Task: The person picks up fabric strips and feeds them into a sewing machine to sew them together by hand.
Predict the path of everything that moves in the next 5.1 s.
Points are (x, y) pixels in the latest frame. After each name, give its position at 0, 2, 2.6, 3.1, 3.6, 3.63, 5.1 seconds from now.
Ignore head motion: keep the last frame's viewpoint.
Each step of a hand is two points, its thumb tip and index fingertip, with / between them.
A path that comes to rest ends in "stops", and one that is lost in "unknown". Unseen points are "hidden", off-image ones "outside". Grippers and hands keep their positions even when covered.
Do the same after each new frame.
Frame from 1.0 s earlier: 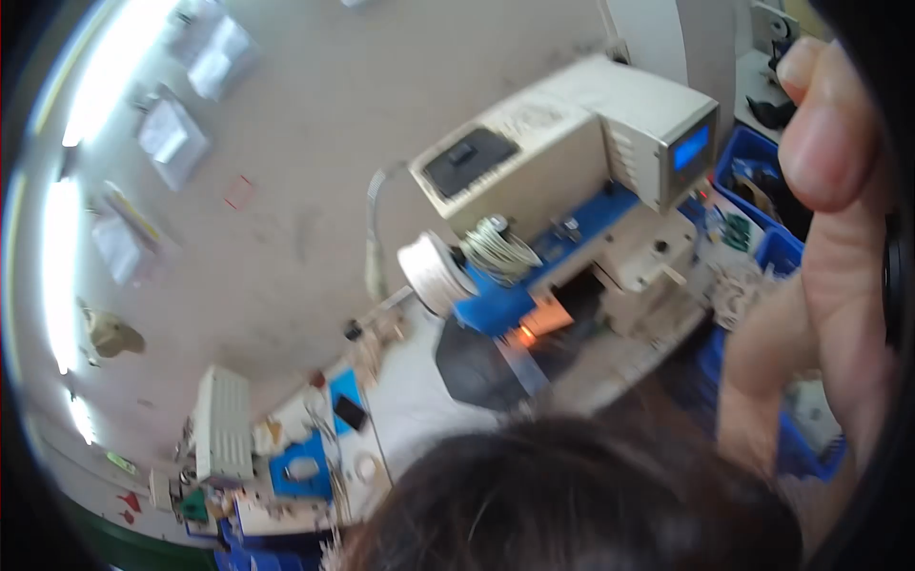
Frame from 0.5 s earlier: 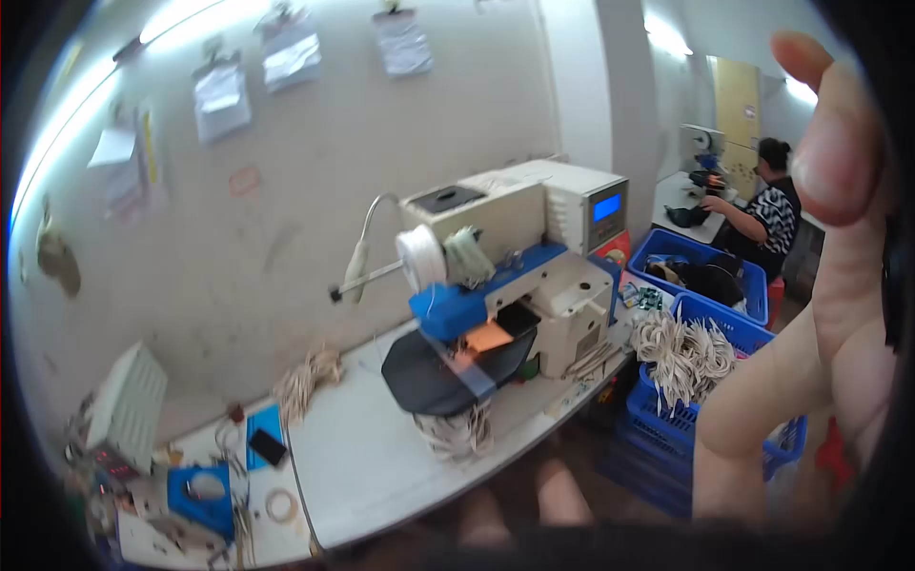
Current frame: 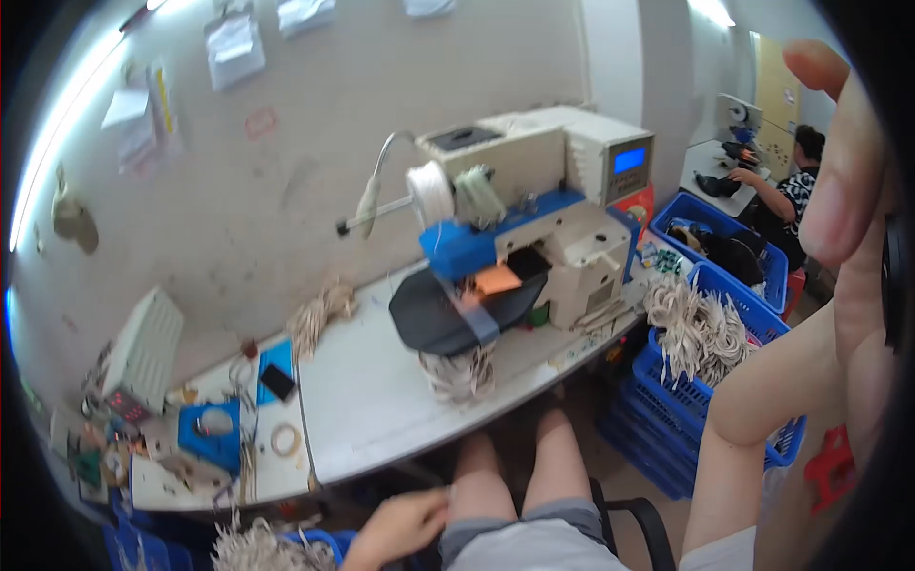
left hand: (458, 502)/(459, 484) (477, 537)/(473, 555) (458, 510)/(455, 502) (437, 507)/(434, 504) (474, 567)/(475, 566) (478, 566)/(480, 563) (432, 363)/(509, 297)
right hand: (794, 216)/(803, 208) (585, 519)/(608, 514) (577, 471)/(574, 469) (556, 444)/(558, 445) (535, 442)/(536, 441) (532, 441)/(534, 441) (523, 441)/(519, 433)

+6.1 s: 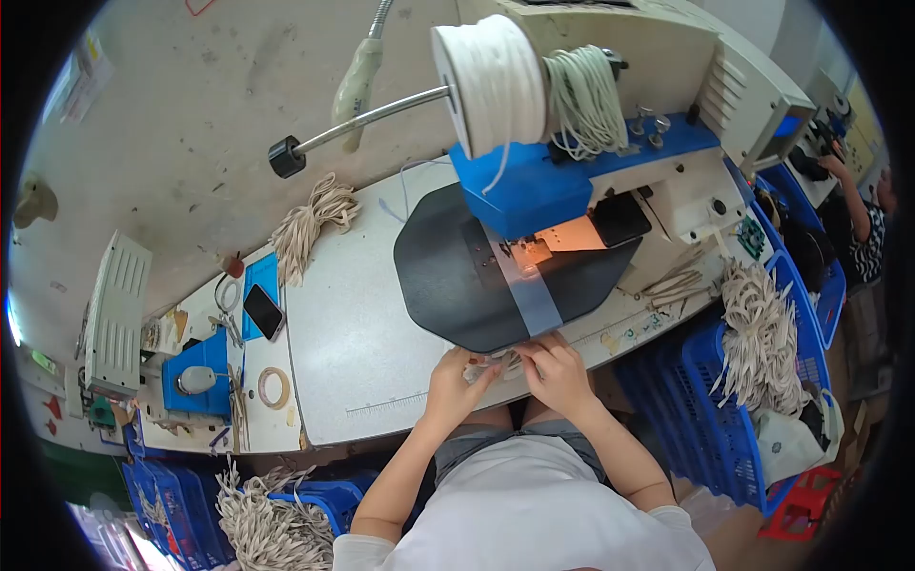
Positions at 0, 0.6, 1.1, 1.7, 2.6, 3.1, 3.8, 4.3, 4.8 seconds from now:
off-white fabric strip: hidden hidden hidden (509, 417) (544, 420) (549, 350) (558, 381) stops
left hand: (497, 369)/(486, 360) (495, 382)/(493, 384) (480, 363)/(476, 355) (471, 367)/(467, 358) (535, 430)/(547, 416) (509, 431)/(563, 402) (507, 299)/(511, 267) (510, 289)/(512, 259) (510, 286)/(511, 259)
right hand: (526, 358)/(521, 349) (512, 372)/(507, 362) (499, 343)/(511, 350) (532, 382)/(531, 386) (569, 427)/(558, 409) (544, 322)/(525, 307) (534, 282)/(521, 261) (536, 276)/(530, 251) (536, 273)/(534, 253)

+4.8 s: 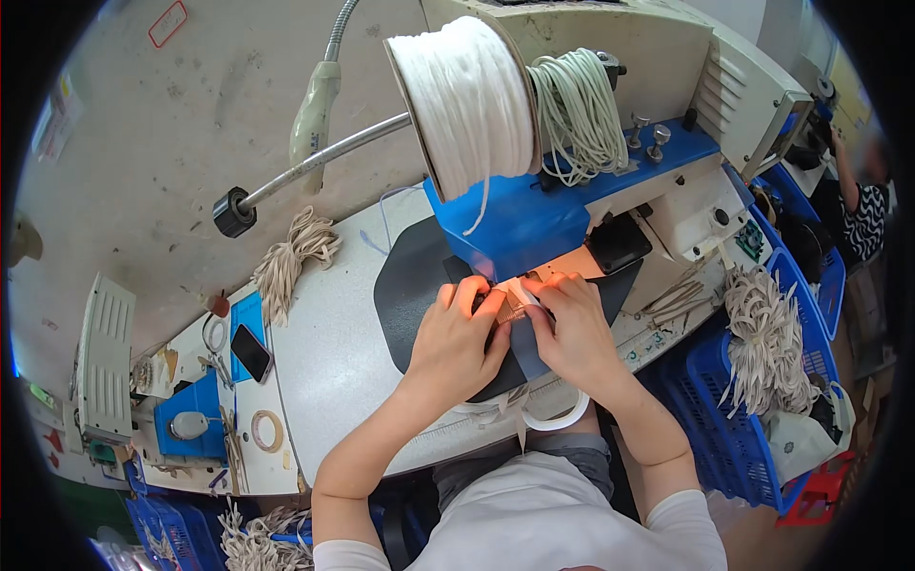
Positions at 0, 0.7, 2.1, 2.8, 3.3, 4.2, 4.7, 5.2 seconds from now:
off-white fabric strip: (558, 423) (557, 414) (503, 357) (504, 341) (500, 326) (517, 295) (418, 252) (407, 222)

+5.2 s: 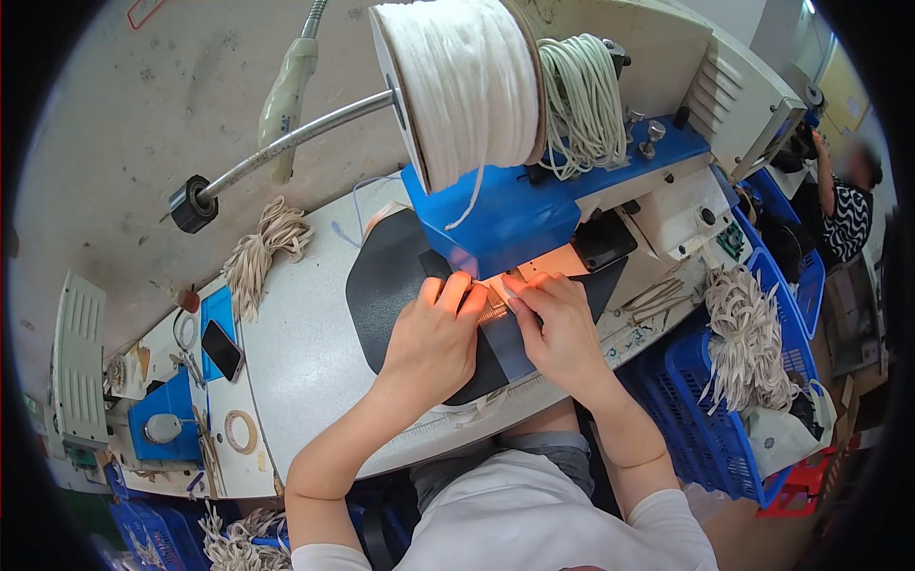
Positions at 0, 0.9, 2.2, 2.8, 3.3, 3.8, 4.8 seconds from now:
off-white fabric strip: (383, 213) (400, 196) hidden (451, 289) (426, 358) (331, 365) (324, 346)
left hand: (469, 324)/(479, 294) (468, 314)/(472, 295) (448, 233)/(460, 216) (418, 279)/(417, 270) (296, 338)/(299, 325) (296, 359)/(289, 349) (382, 417)/(385, 406)
right hand: (514, 305)/(507, 288) (511, 313)/(497, 288) (509, 316)/(493, 283) (501, 317)/(498, 305) (554, 399)/(562, 400) (447, 465)/(447, 448) (572, 460)/(575, 462)

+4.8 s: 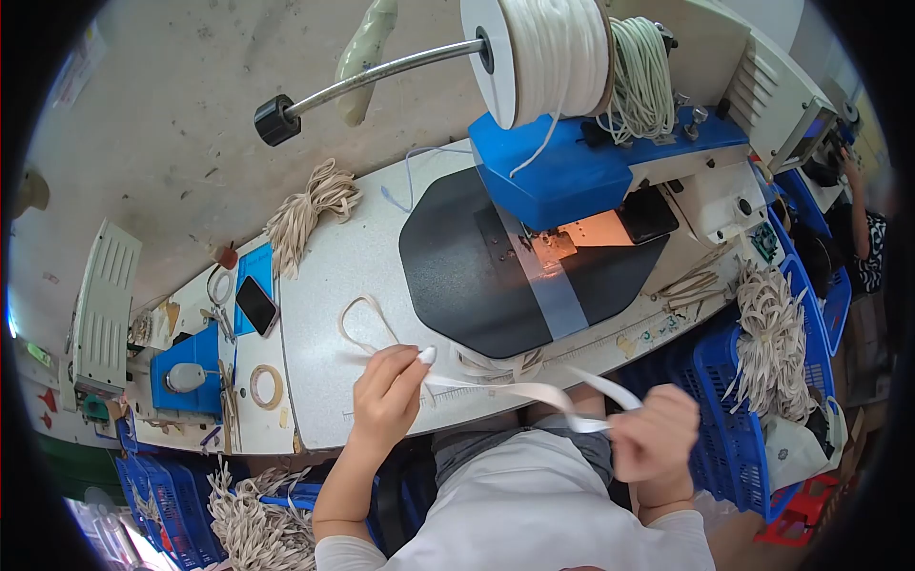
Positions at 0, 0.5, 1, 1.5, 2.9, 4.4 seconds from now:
off-white fabric strip: (543, 393) (558, 336) (487, 343) (553, 379) (540, 249) (553, 321)
left hand: (423, 369)/(429, 355) (557, 388)/(581, 374) (453, 314)/(467, 296) (478, 422)/(499, 415) (533, 280)/(536, 253) (531, 280)/(531, 253)
right hand: (608, 424)/(611, 425) (558, 326)/(553, 328) (557, 400)/(543, 378) (616, 318)/(617, 279) (558, 264)/(554, 242) (562, 270)/(560, 251)

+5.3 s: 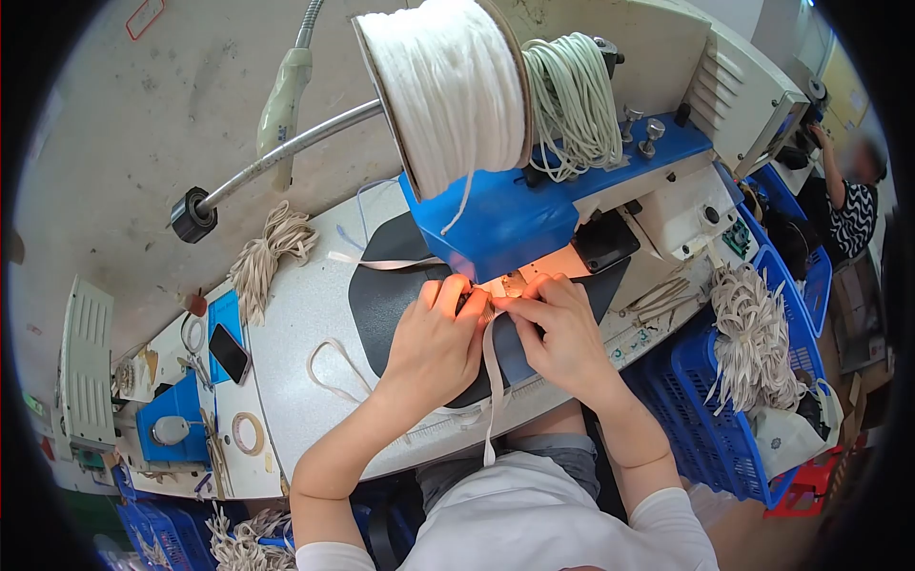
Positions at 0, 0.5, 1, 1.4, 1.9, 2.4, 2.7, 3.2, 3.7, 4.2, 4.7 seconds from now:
off-white fabric strip: (489, 343) (483, 328) (505, 315) (393, 267) (389, 223) hidden hidden hidden hidden (429, 344) (341, 404)
left hand: (478, 324)/(484, 296) (472, 326)/(483, 291) (471, 329)/(479, 299) (471, 330)/(480, 299) (472, 329)/(479, 299) (472, 329)/(478, 299) (472, 327)/(480, 294) (447, 270)/(457, 252) (421, 242)/(427, 227) (366, 326)/(369, 311) (288, 366)/(291, 364)
right hand: (515, 317)/(501, 304) (516, 317)/(500, 300) (511, 319)/(503, 303) (512, 311)/(509, 290) (515, 308)/(509, 292) (512, 309)/(507, 289) (511, 312)/(503, 286) (511, 318)/(492, 283) (510, 315)/(498, 288) (496, 391)/(506, 389) (453, 460)/(456, 457)

